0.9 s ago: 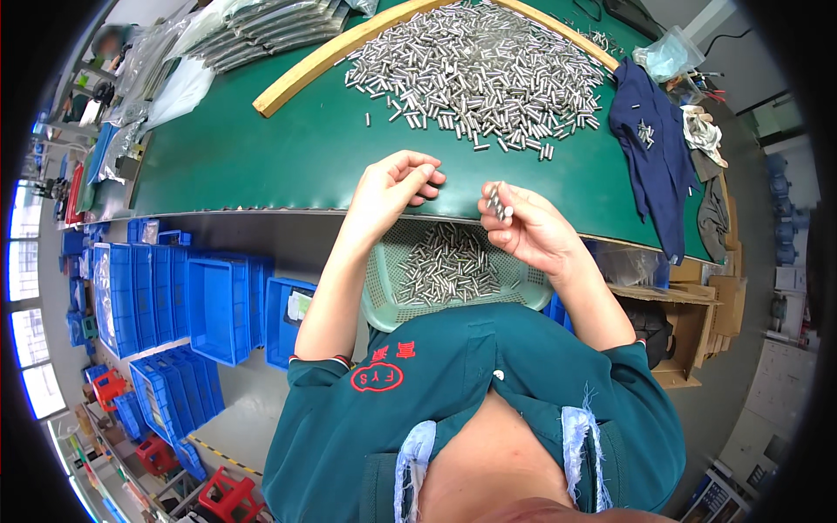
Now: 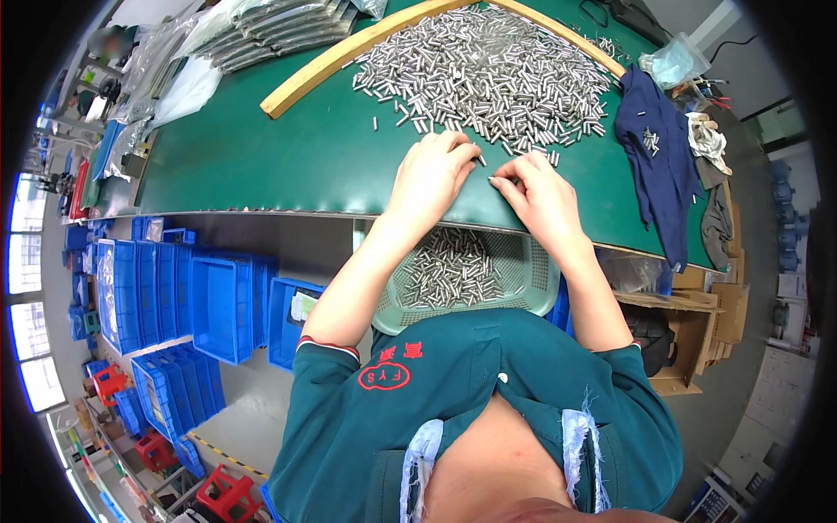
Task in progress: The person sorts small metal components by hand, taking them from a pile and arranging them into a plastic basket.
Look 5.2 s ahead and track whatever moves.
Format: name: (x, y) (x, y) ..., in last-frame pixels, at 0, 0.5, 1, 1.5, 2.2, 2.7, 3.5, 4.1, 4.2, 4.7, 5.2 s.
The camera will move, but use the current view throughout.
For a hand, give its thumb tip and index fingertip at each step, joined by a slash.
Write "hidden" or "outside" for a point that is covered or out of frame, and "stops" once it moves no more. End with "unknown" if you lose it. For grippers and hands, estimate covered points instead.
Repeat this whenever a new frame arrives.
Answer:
small bunch of metal pins: (484, 162) (485, 191) (482, 195) (494, 197) (496, 198) (492, 224) (483, 232) (473, 234) (483, 234) (499, 238) hidden
left hand: (471, 167)/(475, 154) (471, 194)/(467, 184) (457, 195)/(461, 173) (464, 210)/(462, 191) (470, 211)/(471, 202) (476, 220)/(500, 237) (486, 238)/(494, 236) (483, 243)/(487, 242) (483, 245)/(492, 245) (409, 237)/(423, 231) (362, 252)/(346, 232)
right hand: (496, 182)/(505, 177) (479, 211)/(504, 207) (475, 207)/(483, 182) (501, 219)/(512, 185) (495, 215)/(500, 184) (487, 232)/(489, 213) (497, 246)/(491, 223) (482, 232)/(480, 224) (485, 226)/(483, 221) (501, 221)/(488, 227) (540, 280)/(529, 273)

